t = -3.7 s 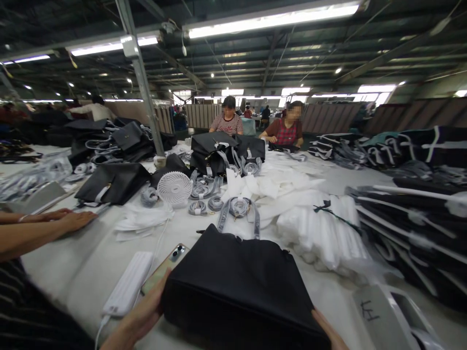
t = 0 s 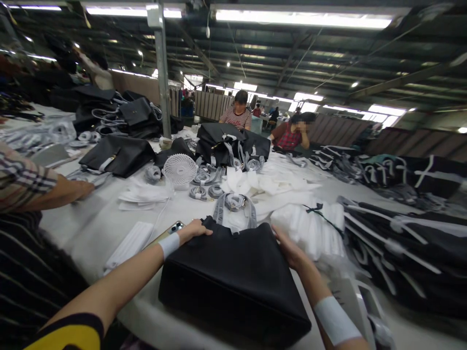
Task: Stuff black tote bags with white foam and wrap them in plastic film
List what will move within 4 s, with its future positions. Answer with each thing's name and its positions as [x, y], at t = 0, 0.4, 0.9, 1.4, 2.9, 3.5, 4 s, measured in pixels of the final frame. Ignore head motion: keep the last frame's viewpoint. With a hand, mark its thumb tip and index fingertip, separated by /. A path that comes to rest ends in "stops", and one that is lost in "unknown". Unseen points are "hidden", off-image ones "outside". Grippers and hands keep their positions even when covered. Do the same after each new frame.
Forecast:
black tote bag: [233, 277] [229, 275] [229, 275] [228, 275] [230, 273] [225, 279] [224, 286]
left hand: [214, 230]/[208, 226] [210, 230]/[203, 224] [188, 251]/[188, 226] [191, 253]/[192, 247] [173, 285]/[190, 252] [187, 261]/[200, 244] [211, 281]/[215, 273]
right hand: [269, 224]/[263, 231] [260, 242]/[261, 244] [292, 283]/[294, 265] [292, 289]/[283, 275] [285, 257]/[260, 274] [268, 300]/[261, 292] [263, 281]/[263, 284]

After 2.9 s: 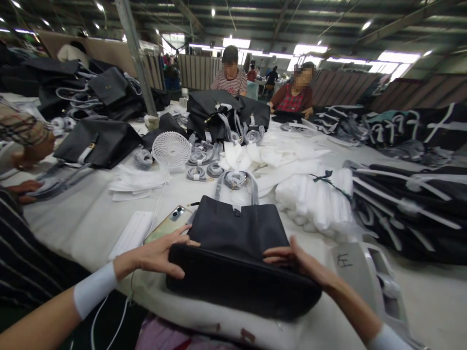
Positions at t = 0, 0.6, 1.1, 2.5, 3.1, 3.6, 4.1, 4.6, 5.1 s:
black tote bag: [239, 258] [235, 264] [234, 269] [230, 265] [237, 243] [239, 242] [241, 240] [233, 267] [233, 267]
white foam stick in plastic film sleeve: hidden hidden hidden hidden hidden [333, 207] [222, 246] [235, 258] [240, 250]
left hand: [181, 275]/[195, 240] [192, 252]/[205, 232] [221, 265]/[224, 256] [196, 239]/[191, 230] [241, 262]/[246, 247] unknown
right hand: [297, 235]/[270, 253] [282, 278]/[272, 269] [274, 258]/[273, 260] [260, 248]/[264, 232] [280, 238]/[279, 231] [328, 217]/[331, 214] [281, 256]/[282, 243] [263, 275]/[259, 276] [301, 289]/[306, 265]

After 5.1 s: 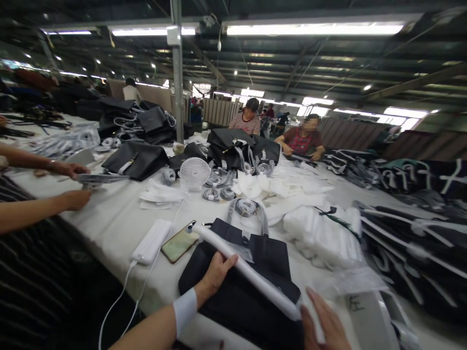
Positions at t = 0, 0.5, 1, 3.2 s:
white foam stick in plastic film sleeve: [247, 270] [227, 250] [233, 254] [178, 224]
left hand: [235, 254]/[233, 252] [177, 201]/[181, 206] unknown
right hand: [304, 311]/[310, 290] [259, 293]/[256, 273] [257, 285]/[256, 270] [307, 306]/[316, 328]

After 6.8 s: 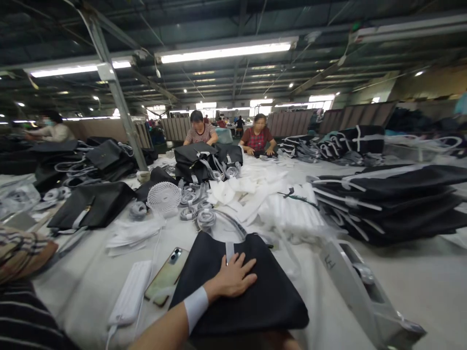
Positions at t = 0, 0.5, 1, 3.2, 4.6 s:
white foam stick in plastic film sleeve: [286, 255] [286, 255] [258, 253] [101, 268] [291, 261]
left hand: [259, 270]/[257, 255] [263, 288]/[260, 265] [263, 288]/[260, 264] [112, 242]/[85, 245] [247, 293]/[243, 269]

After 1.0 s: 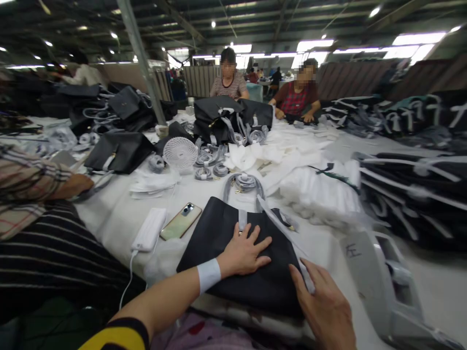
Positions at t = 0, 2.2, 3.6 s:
white foam stick in plastic film sleeve: [286, 238] [121, 211] [328, 256]
left hand: [271, 261]/[272, 238] [131, 190]/[109, 189] [253, 260]/[252, 238]
right hand: [287, 268]/[291, 257] [232, 241]/[233, 225] [321, 265]/[322, 271]

